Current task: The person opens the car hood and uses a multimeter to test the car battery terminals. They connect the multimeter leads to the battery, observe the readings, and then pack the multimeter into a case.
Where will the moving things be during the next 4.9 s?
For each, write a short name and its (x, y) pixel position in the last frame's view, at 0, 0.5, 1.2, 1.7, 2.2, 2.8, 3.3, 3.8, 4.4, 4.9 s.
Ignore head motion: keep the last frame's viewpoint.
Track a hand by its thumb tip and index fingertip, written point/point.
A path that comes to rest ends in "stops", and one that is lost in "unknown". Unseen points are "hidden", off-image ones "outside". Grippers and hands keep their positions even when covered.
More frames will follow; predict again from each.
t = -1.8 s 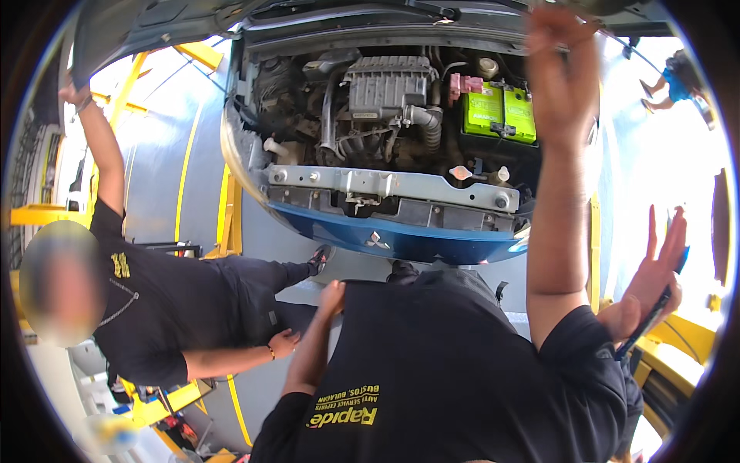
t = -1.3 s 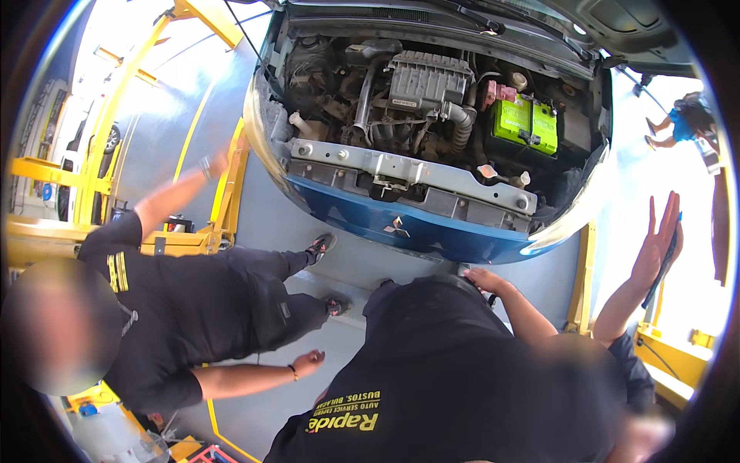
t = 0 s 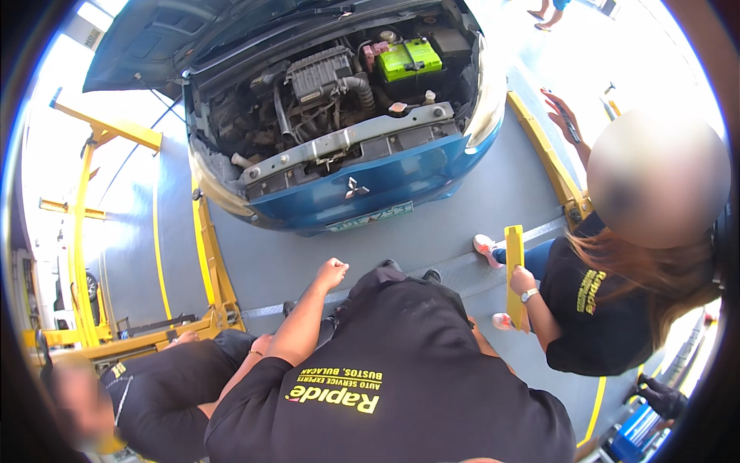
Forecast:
left hand: (348, 265)/(344, 269) (345, 298)/(336, 305) (351, 295)/(345, 292) (334, 314)/(326, 309) (443, 205)/(428, 197) (508, 428)/(505, 425) outside unknown
right hand: (457, 312)/(456, 317) (461, 335)/(454, 342) (373, 169)/(407, 140) (445, 390)/(445, 392) (412, 437)/(415, 436) outside outside outside outside outside

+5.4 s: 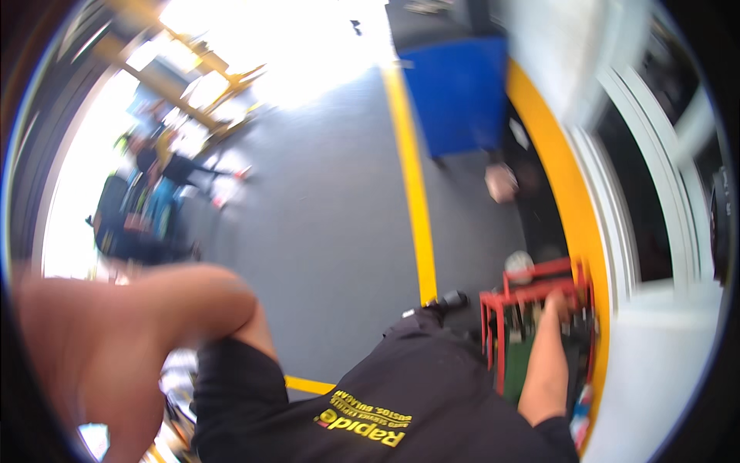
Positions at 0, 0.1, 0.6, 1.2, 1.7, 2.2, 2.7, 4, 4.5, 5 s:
red battery tester: hidden hidden hidden (558, 310) (394, 187) (219, 175) (177, 170) (143, 195) (143, 199) (143, 191)
red alligator clamp: hidden hidden hidden hidden hidden hidden hidden (147, 148) (144, 160) (146, 168)
left hand: (240, 350)/(251, 216) (228, 308)/(237, 238) (392, 372)/(382, 368) (351, 318)/(352, 321) (287, 275)/(287, 281) (228, 194)/(235, 197) (182, 168)/(182, 174) (142, 202)/(146, 202) (143, 207)/(145, 204) (146, 193)/(148, 195)
right hand: (558, 290)/(562, 303) (563, 292)/(571, 305) (565, 292)/(562, 296) (569, 309)/(553, 300) (418, 180)/(417, 177) (234, 170)/(235, 178) (186, 164)/(188, 171) (147, 149)/(147, 150) (143, 160)/(144, 162) (146, 166)/(145, 170)

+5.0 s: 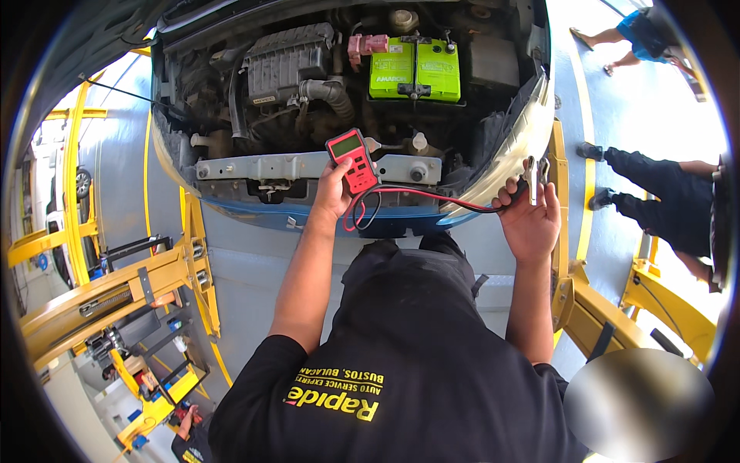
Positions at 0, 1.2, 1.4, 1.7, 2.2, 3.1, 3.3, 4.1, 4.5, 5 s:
red battery tester: (351, 161) (380, 140) (382, 142) (381, 140) (387, 152) (362, 126) stops
red alligator clamp: (536, 185) (495, 174) (479, 167) (453, 161) (437, 176) (459, 162) (471, 156) (387, 155) (342, 136) (274, 123)
black alligator clamp: (521, 189) (489, 179) (471, 173) (448, 168) (432, 184) (265, 143) (241, 143) (368, 185) (362, 167) (434, 200)
left hand: (353, 160)/(358, 149) (403, 173)/(371, 131) (392, 167)/(371, 144) (380, 153)/(372, 137) (398, 187)/(390, 166) (275, 135)/(276, 140) (257, 133)/(256, 139) (365, 173)/(389, 159) (354, 154)/(370, 133) (294, 137)/(288, 117)
right hand: (549, 186)/(525, 161) (503, 173)/(489, 157) (485, 167)/(471, 153) (461, 160)/(448, 153) (443, 172)/(430, 168) (468, 140)/(448, 151) (477, 135)/(455, 146) (386, 137)/(384, 135) (381, 201)/(390, 177) (428, 212)/(423, 197)

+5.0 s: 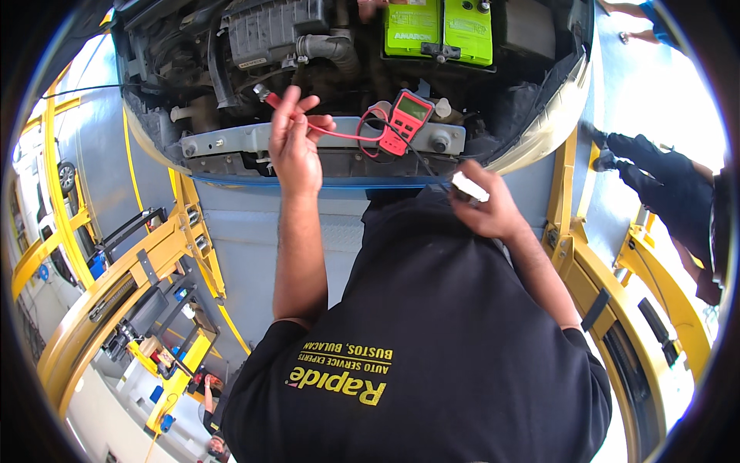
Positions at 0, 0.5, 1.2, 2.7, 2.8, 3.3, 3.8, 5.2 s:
red alligator clamp: (273, 100) (345, 135) (437, 123) (445, 173) (449, 153) (300, 61) (373, 40) (401, 114)
black alligator clamp: (467, 189) (518, 124) (476, 161) (479, 179) (484, 179) (503, 170) (509, 80) (491, 17)
left hand: (301, 115)/(289, 89) (354, 162)/(343, 132) (441, 175)/(425, 148) (440, 179)/(437, 172) (448, 164)/(442, 161) (272, 49)/(293, 55) (388, 41)/(384, 42) (409, 123)/(391, 112)
right hand: (459, 201)/(455, 185) (502, 144)/(508, 119) (475, 193)/(470, 174) (460, 195)/(466, 193) (468, 195)/(474, 195) (502, 172)/(497, 183) (511, 81)/(493, 78) (487, 28)/(496, 30)

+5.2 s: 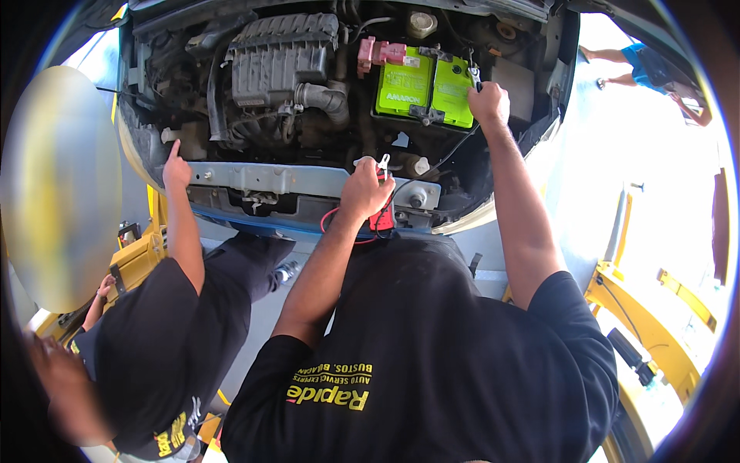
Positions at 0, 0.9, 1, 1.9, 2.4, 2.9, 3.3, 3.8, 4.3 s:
red alligator clamp: (383, 169) (367, 167) (378, 163) (435, 129) (421, 80) (416, 71) (408, 65) stops
pink battery terminal cover: (382, 53) (382, 53) (382, 53) (383, 43) (383, 37) (376, 37) hidden hidden hidden
left hand: (390, 178)/(374, 167) (389, 162)/(377, 164) (401, 163)/(385, 159) (405, 71)/(406, 47) (386, 51)/(388, 28) (372, 51)/(376, 24) (376, 53)/(381, 23) (381, 54)/(388, 24) (381, 53)/(388, 26)
right hand: (470, 90)/(478, 91) (387, 206)/(379, 177) (390, 200)/(389, 173) (426, 148)/(444, 140) (418, 99)/(432, 95) (423, 86)/(432, 85) (414, 79)/(423, 88) (415, 78)/(413, 84) (404, 73)/(409, 87)

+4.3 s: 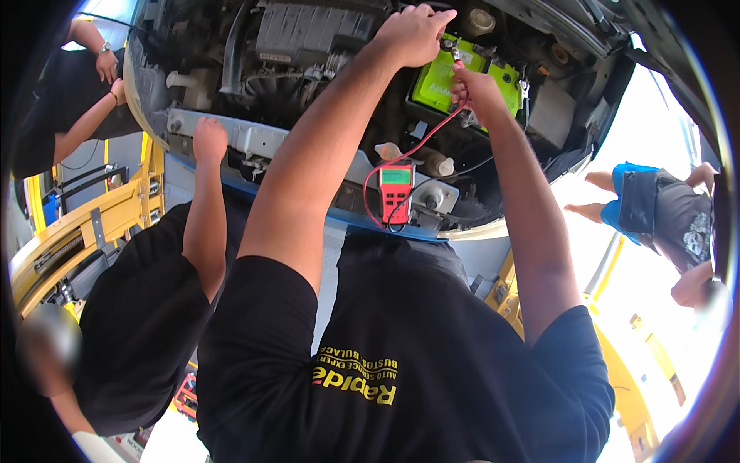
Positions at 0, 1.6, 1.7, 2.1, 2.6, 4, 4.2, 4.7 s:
red battery tester: (395, 194) (399, 188) (401, 188) (420, 197) (364, 144) (426, 208) stops
left hand: (435, 38)/(450, 13) (395, 193)/(380, 178) (396, 194)/(382, 180) (409, 200)/(407, 166) (352, 152)/(339, 127) (413, 220)/(407, 178) (413, 218)/(405, 179) (414, 211)/(405, 178)
right hand: (452, 66)/(452, 81) (418, 201)/(423, 176) (419, 202)/(422, 179) (431, 224)/(446, 192) (432, 231)/(430, 225) (417, 231)/(426, 211) stops

